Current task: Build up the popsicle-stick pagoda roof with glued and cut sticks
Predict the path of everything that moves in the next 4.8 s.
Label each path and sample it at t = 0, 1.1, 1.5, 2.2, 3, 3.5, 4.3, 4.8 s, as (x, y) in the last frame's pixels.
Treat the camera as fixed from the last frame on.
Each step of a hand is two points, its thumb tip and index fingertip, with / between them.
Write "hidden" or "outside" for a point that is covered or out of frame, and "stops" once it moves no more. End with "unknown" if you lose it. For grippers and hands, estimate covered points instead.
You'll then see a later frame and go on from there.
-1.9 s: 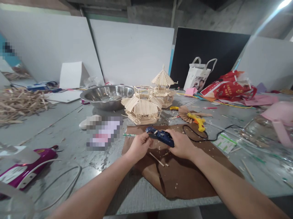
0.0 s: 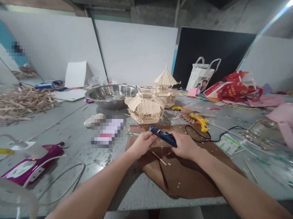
blue-handled cutting pliers: (165, 136) (161, 135) (161, 134) (161, 133) (163, 133) (165, 134) (171, 129) (171, 129)
short thin wooden stick: (153, 134) hidden hidden hidden hidden hidden (162, 140) (163, 138)
left hand: (158, 135)/(157, 141) (155, 137)/(156, 142) (155, 135)/(156, 141) (154, 136)/(156, 139) (153, 136)/(157, 138) (157, 136)/(156, 144) (163, 142)/(159, 149) (164, 140)/(161, 148)
right hand: (172, 146)/(169, 137) (168, 142)/(170, 137) (167, 140)/(169, 137) (168, 140)/(167, 135) (172, 140)/(162, 125) (172, 140)/(164, 124) (163, 138)/(168, 146) (166, 132)/(169, 142)

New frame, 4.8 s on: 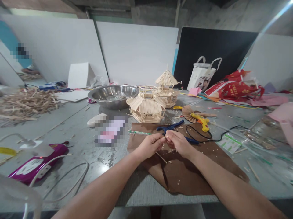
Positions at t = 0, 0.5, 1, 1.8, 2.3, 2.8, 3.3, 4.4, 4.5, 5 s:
short thin wooden stick: (164, 137) (163, 135) (163, 136) (170, 133) (167, 130) (171, 124) (167, 103) (161, 105) stops
left hand: (166, 139)/(162, 147) (161, 133)/(162, 127) (165, 137)/(167, 134) (146, 108)/(145, 105) (146, 93)/(139, 85) unknown
right hand: (168, 131)/(171, 141) (165, 136)/(162, 133) (164, 139)/(163, 139) (169, 133)/(170, 134) (167, 134)/(166, 133) (172, 128)/(169, 125) (168, 105)/(166, 102) (163, 106)/(158, 103) stops

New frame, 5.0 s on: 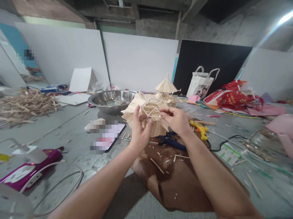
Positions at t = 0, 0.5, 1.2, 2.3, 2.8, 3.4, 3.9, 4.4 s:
short thin wooden stick: (160, 113) (160, 114) (155, 119) (153, 119) (154, 119) (153, 119) (157, 119) (157, 120)
yellow hot glue gun: (201, 129) (201, 129) (201, 129) (201, 129) (202, 127) (213, 114) hidden (196, 108)
left hand: (152, 121)/(140, 106) (151, 121)/(140, 105) (154, 119)/(159, 120) (153, 119)/(152, 126) (152, 119)/(153, 125) (151, 120)/(153, 125) (153, 122)/(152, 129) (154, 124)/(151, 130)
right hand: (161, 113)/(159, 112) (161, 114)/(160, 112) (156, 122)/(158, 122) unknown

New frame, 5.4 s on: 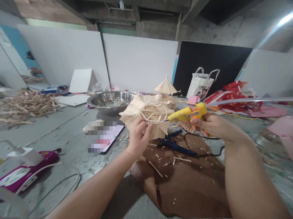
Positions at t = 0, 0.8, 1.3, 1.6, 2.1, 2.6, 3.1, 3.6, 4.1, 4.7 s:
short thin wooden stick: (156, 122) (156, 123) (155, 123) (156, 123) (155, 125) (169, 116) (162, 114) (160, 114) (159, 114) (157, 114)
yellow hot glue gun: (190, 114) (203, 114) (196, 128) (196, 128) (196, 128) hidden hidden hidden hidden hidden
left hand: (152, 125)/(150, 132) (152, 126)/(150, 133) (155, 125)/(154, 130) (156, 126)/(155, 130) (156, 127)/(157, 131) (155, 128)/(158, 130) (156, 128)/(158, 128) (155, 128)/(159, 127) (155, 128)/(158, 127) (154, 127)/(157, 126)
right hand: (191, 121)/(196, 130) (201, 111)/(200, 116) unknown

